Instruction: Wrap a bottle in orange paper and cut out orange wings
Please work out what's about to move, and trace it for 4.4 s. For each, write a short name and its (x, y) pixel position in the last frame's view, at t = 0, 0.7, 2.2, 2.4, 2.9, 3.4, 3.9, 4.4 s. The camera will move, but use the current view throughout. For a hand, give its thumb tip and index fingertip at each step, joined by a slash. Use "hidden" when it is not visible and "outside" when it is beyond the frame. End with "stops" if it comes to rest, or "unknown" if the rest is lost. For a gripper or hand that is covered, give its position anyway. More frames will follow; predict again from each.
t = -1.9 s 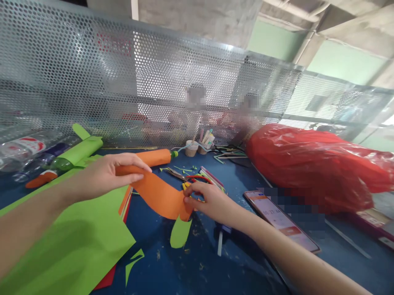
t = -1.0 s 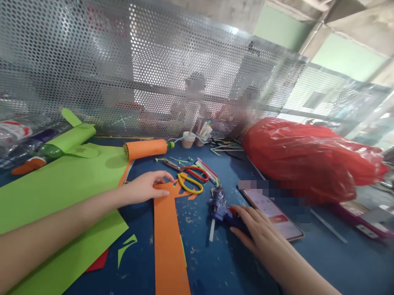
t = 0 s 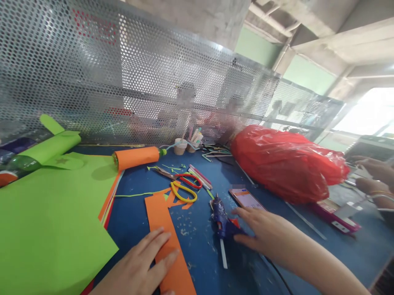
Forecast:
orange paper strip: (168, 248) (168, 247) (167, 270) (166, 269) (165, 268) stops
white marker with blue end: (197, 178) hidden (152, 240) (154, 232) (179, 248) (180, 244) (178, 248) (177, 250)
dark blue glue gun: (227, 225) (214, 227) stops
left hand: (172, 290)/(176, 251) (167, 274)/(177, 265) (163, 249)/(172, 243) (160, 243)/(172, 245) (168, 254)/(175, 267) (169, 253)/(179, 268) (172, 256)/(172, 267) (173, 258)/(178, 270)

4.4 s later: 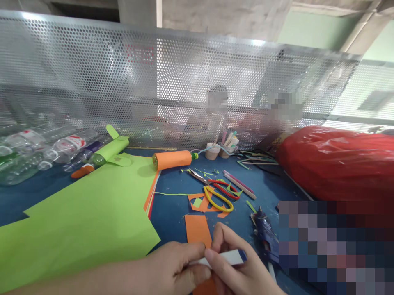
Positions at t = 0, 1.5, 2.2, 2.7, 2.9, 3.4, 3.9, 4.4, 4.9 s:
orange paper strip: (203, 275) (209, 280) stops
white marker with blue end: (224, 259) (216, 229) (213, 234) (213, 234) (214, 232) (220, 230) (226, 233) stops
left hand: (215, 268)/(219, 284) outside/(210, 278) outside/(213, 280) outside/(214, 280) outside/(214, 281) outside/(213, 279) outside/(212, 283) outside/(213, 284) outside/(210, 283)
right hand: (204, 245)/(213, 253) (204, 219)/(213, 227) (200, 225)/(210, 231) (200, 225)/(208, 230) (201, 223)/(210, 229) (208, 219)/(217, 227) (215, 223)/(225, 229) (217, 225)/(228, 232) (208, 219)/(215, 225)

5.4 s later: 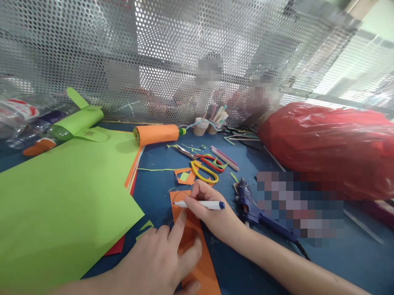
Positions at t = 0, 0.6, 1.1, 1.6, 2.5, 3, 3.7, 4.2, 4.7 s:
orange paper strip: (194, 239) (193, 239) (193, 237) (193, 237) (181, 183) (187, 187) (216, 248) (179, 217) (194, 238)
white marker with blue end: (200, 204) (207, 200) (216, 198) (217, 199) (221, 200) (220, 207) (255, 192) (229, 190) (206, 202)
left hand: (190, 277)/(196, 242) (191, 278)/(197, 241) (189, 277)/(196, 241) (188, 278)/(196, 241) (174, 190)/(177, 171) (177, 194)/(183, 174) (178, 177)/(194, 195) (184, 192)/(187, 184) (185, 227)/(192, 227)
right hand: (183, 196)/(194, 201) (192, 191)/(202, 198) (204, 191)/(213, 198) (204, 190)/(214, 197) (196, 206)/(205, 191) (193, 210)/(205, 192) (225, 195)/(229, 191) (207, 183)/(214, 179) (196, 203)/(197, 195)

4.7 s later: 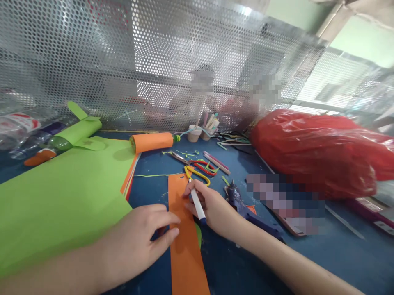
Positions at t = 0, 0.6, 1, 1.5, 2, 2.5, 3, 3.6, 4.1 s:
orange paper strip: (185, 238) (192, 242) stops
white marker with blue end: (197, 204) (198, 200) (195, 201) (194, 202) (194, 203) (193, 204) (200, 199) (207, 198) (210, 197)
left hand: (176, 228)/(184, 228) (177, 257)/(185, 239) (178, 258)/(184, 236) (178, 258)/(185, 234) (178, 258)/(185, 235) stops
right hand: (187, 205)/(188, 198) (184, 196)/(186, 193) (179, 194)/(190, 199) (180, 196)/(190, 201) (178, 199)/(190, 203) (179, 200)/(189, 203) (186, 193)/(195, 197) (197, 193)/(205, 198) (198, 189)/(208, 195)

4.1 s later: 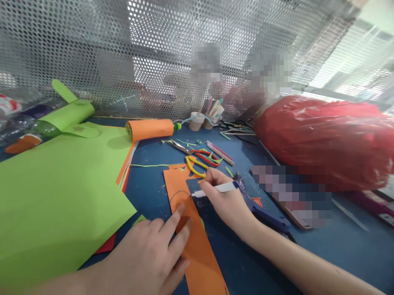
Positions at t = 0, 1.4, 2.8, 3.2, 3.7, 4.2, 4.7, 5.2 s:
white marker with blue end: (215, 190) (199, 195) (198, 200) (198, 202) (196, 203) (205, 203) (203, 208) (211, 201)
left hand: (179, 255)/(186, 229) (179, 253)/(187, 229) (165, 201)/(172, 194) (168, 208)/(169, 206) (166, 206)/(168, 212) (177, 206)/(177, 196) (178, 217)/(169, 238) (180, 208)/(181, 220)
right hand: (202, 181)/(213, 188) (184, 185)/(195, 193) (191, 189)/(203, 198) (194, 186)/(205, 197) (190, 186)/(199, 197) (200, 184)/(209, 197) (200, 192)/(208, 203) (200, 183)/(206, 195)

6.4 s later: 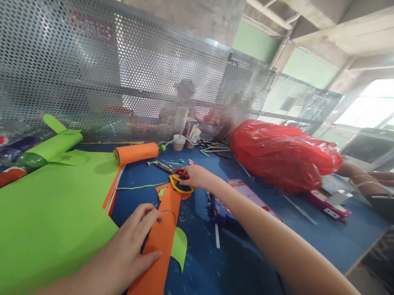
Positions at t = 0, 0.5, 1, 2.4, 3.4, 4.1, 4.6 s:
orange paper strip: (160, 242) (156, 239) (136, 225) (150, 209) (153, 209) (149, 202) (143, 207)
red and yellow scissors: (177, 175) (183, 171) (194, 154) (175, 204) (174, 203) (177, 201) (178, 201)
left hand: (150, 244)/(163, 223) (154, 227)/(154, 181) (151, 196)/(156, 181) (154, 180)/(156, 175) (155, 184)/(152, 180) (153, 180)/(156, 174) (150, 179)/(155, 171)
right hand: (181, 180)/(181, 175) (172, 173)/(178, 178) (186, 166)/(185, 161) (173, 217)/(169, 218) (174, 212)/(171, 221) (173, 213)/(175, 220) (176, 212)/(179, 218)

